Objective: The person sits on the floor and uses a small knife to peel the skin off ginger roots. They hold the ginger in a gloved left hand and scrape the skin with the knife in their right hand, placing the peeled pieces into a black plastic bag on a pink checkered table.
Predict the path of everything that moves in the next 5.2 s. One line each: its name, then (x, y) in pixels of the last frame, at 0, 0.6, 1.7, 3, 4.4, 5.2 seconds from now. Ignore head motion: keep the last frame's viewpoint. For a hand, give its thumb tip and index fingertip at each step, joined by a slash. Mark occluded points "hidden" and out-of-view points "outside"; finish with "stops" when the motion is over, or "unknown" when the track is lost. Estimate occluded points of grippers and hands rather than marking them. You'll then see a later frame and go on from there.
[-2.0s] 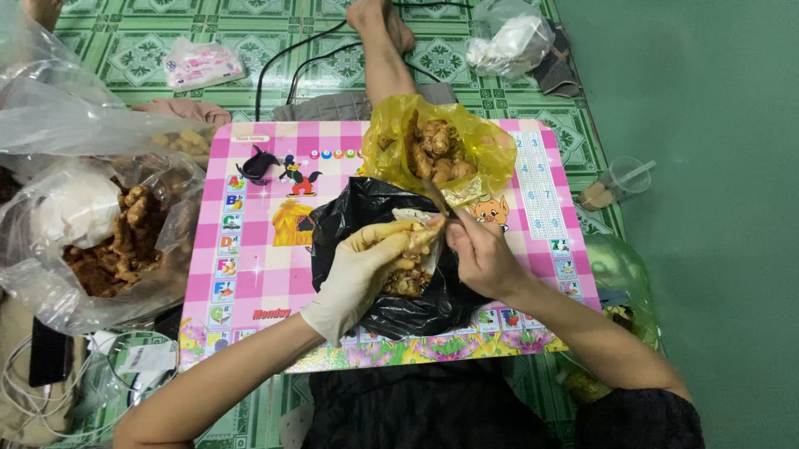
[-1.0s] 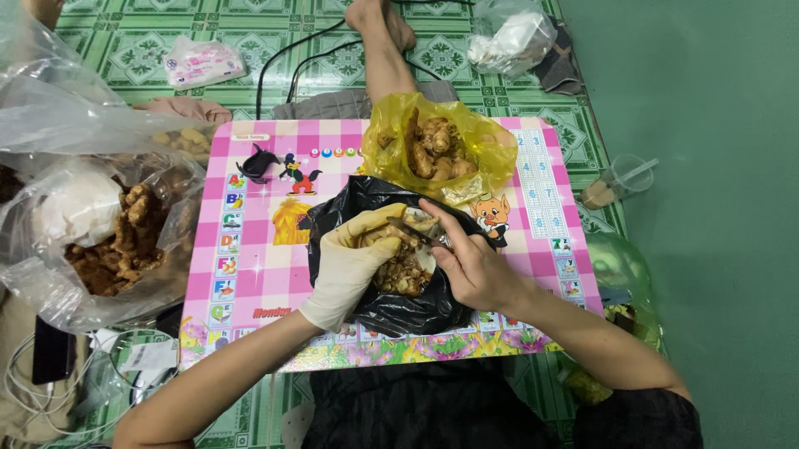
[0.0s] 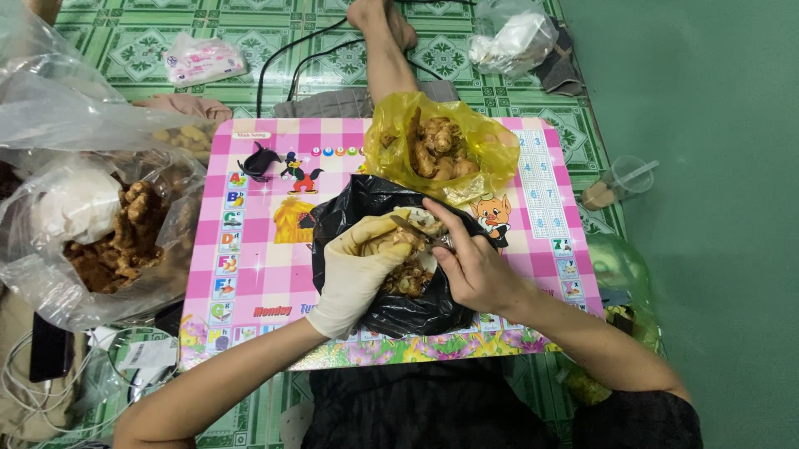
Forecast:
left hand: (414, 248)/(398, 223) (413, 240)/(400, 214) (413, 250)/(401, 224) (415, 253)/(402, 225) (416, 248)/(404, 221) (398, 241)/(389, 202)
right hand: (439, 248)/(422, 199) (441, 237)/(428, 192) (443, 242)/(424, 202) (445, 239)/(428, 198) (441, 247)/(426, 200) (436, 252)/(420, 227)

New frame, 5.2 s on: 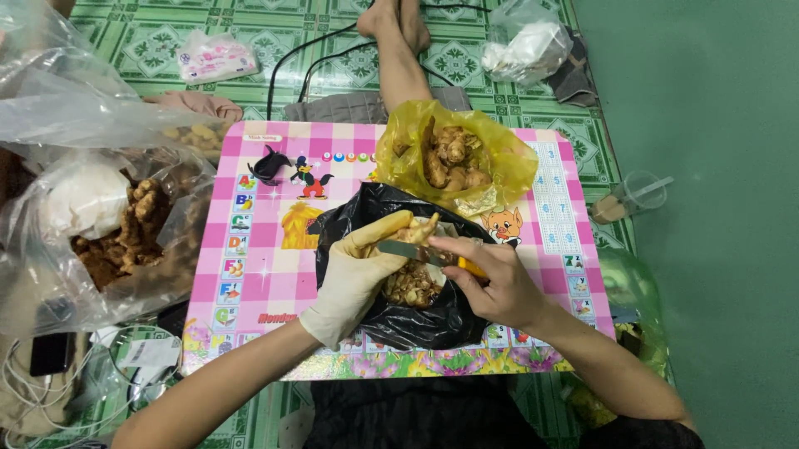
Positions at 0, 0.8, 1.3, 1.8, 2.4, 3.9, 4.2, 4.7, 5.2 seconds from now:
partly peeled ginger root: (409, 236) (405, 239) (404, 242) (406, 241) (400, 246) (394, 230) (400, 233) (411, 245) (411, 247)
left hand: (409, 254)/(400, 213) (414, 260)/(407, 220) (413, 259)/(404, 219) (414, 252)/(408, 222) (413, 257)/(404, 224) (401, 242)/(393, 208) (399, 252)/(393, 219) (415, 254)/(412, 225) (417, 255)/(412, 228)
right hand: (449, 267)/(433, 241) (453, 266)/(429, 247) (451, 275)/(447, 220) (453, 269)/(438, 221) (438, 258)/(432, 210) (447, 259)/(448, 256) (449, 257)/(450, 257) (447, 253)/(438, 214) (448, 254)/(434, 213)

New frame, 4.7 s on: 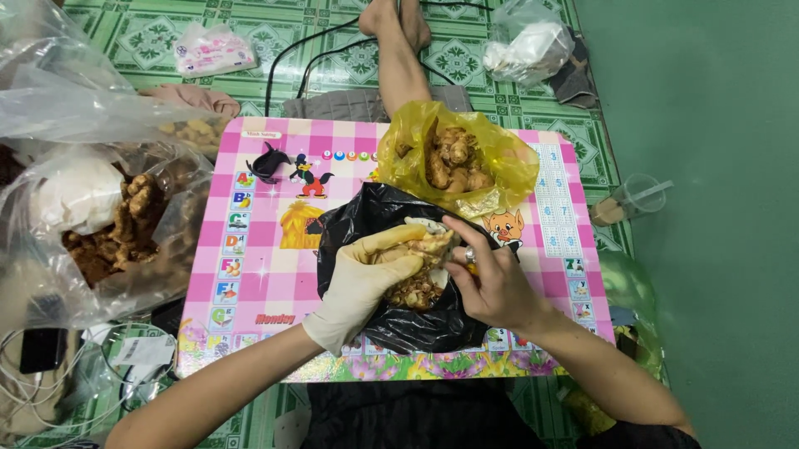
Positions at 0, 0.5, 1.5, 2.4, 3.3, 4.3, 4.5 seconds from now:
partly peeled ginger root: (415, 248) (415, 251) (419, 254) (408, 253) (408, 253) (383, 228) (383, 227)
left hand: (418, 258)/(415, 228) (420, 259)/(415, 231) (422, 254)/(420, 232) (415, 256)/(410, 235) (422, 267)/(412, 232) (387, 230)/(382, 201) (382, 224)/(377, 200)
right hand: (451, 258)/(443, 218) (451, 258)/(438, 217) (448, 263)/(437, 224) (453, 261)/(442, 223) (452, 253)/(436, 233) (461, 249)/(457, 200) (453, 260)/(449, 207)

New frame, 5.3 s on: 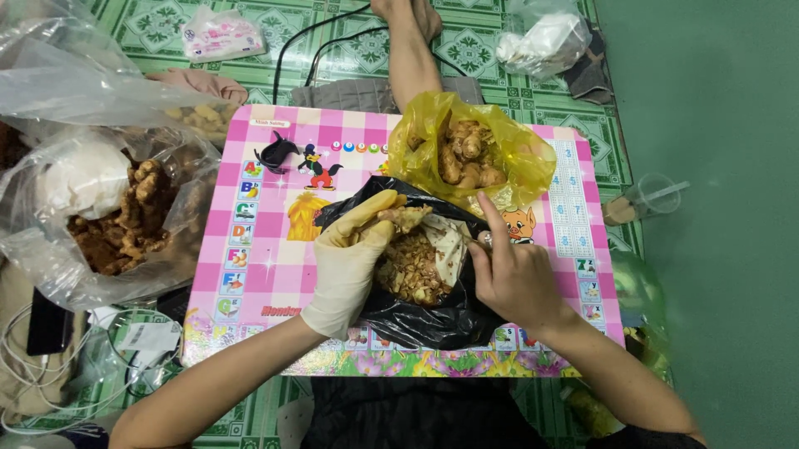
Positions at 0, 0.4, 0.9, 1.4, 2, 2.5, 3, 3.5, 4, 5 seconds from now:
partly peeled ginger root: (396, 218) (396, 218) (393, 215) (392, 211) (393, 214) (391, 215) (392, 215) (394, 215) (397, 217) (409, 233)
small knife with yellow handle: (472, 243) (462, 250) (462, 248) (463, 248) (464, 245) (462, 245) (462, 246) (470, 240) (470, 240) (455, 252)
left hand: (397, 223)/(390, 196) (396, 219)/(389, 188) (397, 224)/(388, 192) (403, 238)/(381, 204) (390, 229)/(378, 192) (393, 234)/(376, 198) (402, 233)/(387, 195) (398, 232)/(384, 196) (396, 232)/(381, 198) (421, 243)/(418, 216)
right hand: (472, 242)/(480, 190) (468, 255)/(481, 194) (465, 251)/(485, 186) (460, 250)/(491, 187) (462, 252)/(497, 184) (460, 250)/(499, 185) (459, 251)/(494, 186) (464, 243)/(515, 184) (464, 241)/(508, 179) (459, 258)/(440, 227)

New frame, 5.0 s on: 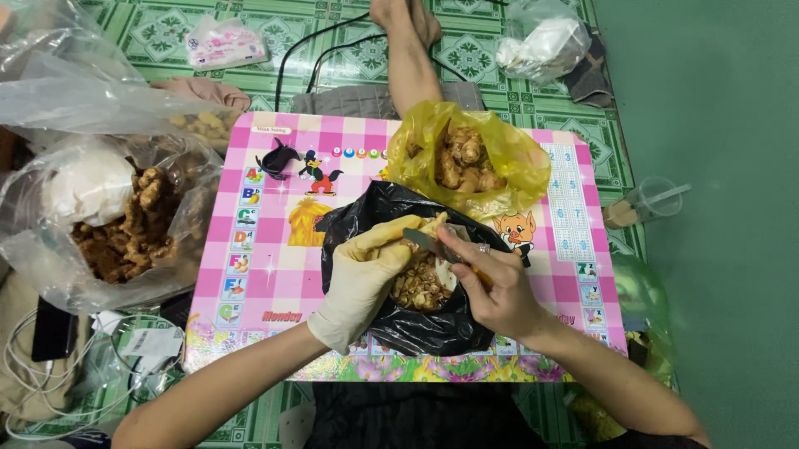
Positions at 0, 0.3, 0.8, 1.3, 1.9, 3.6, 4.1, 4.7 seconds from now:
partly peeled ginger root: (409, 238) (411, 238) (413, 245) (415, 243) (406, 227) (348, 187) (357, 189) (365, 196)
small knife with yellow handle: (454, 257) (461, 255) (459, 258) (460, 259) (487, 230) (426, 240) stops
left hand: (420, 248)/(418, 222) (422, 255)/(413, 218) (429, 270)/(419, 226) (431, 258)/(424, 219) (417, 239)/(406, 202) (353, 196)/(344, 166) (361, 200)/(353, 172) (373, 201)/(365, 169)
right hand: (459, 263)/(440, 232) (466, 261)/(453, 225) (463, 264)/(446, 233) (462, 263)/(442, 226) (487, 245)/(473, 242) (685, 305)/(672, 291) unknown

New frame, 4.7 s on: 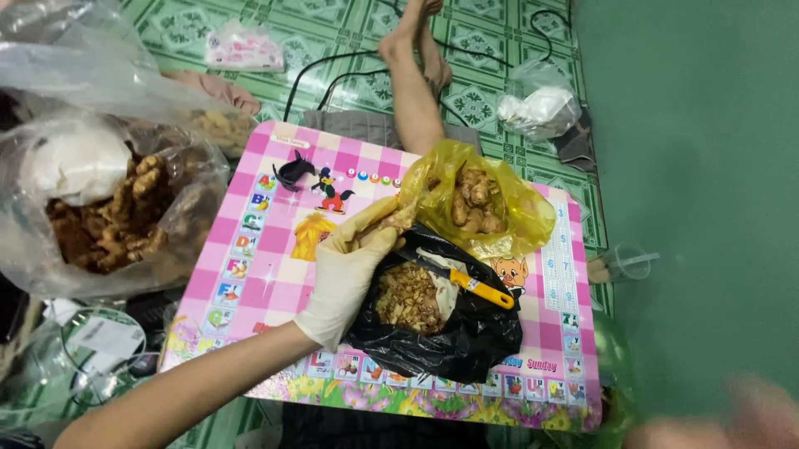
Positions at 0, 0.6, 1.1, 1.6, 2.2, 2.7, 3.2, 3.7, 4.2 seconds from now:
partly peeled ginger root: (390, 223) (400, 240) (403, 241) (434, 265) (440, 285) (451, 285) stops
small knife with yellow handle: (457, 277) (464, 283) (505, 249) (503, 281) (492, 308) (501, 312) (498, 307) stops
left hand: (398, 230)/(392, 197) (387, 231)/(396, 213) (423, 247)/(413, 215) (445, 282)/(436, 243) (457, 303)/(443, 267) (465, 305)/(451, 279) (469, 315)/(449, 291) (473, 307)/(449, 288) (466, 300)/(441, 288)
right hand: (664, 391)/(733, 330) (475, 298)/(469, 267) (501, 264)/(508, 244) (497, 290)/(498, 271) (482, 308)/(482, 275) (487, 315)/(473, 276) (482, 312)/(470, 278) (488, 308)/(485, 266) (486, 309)/(473, 274)

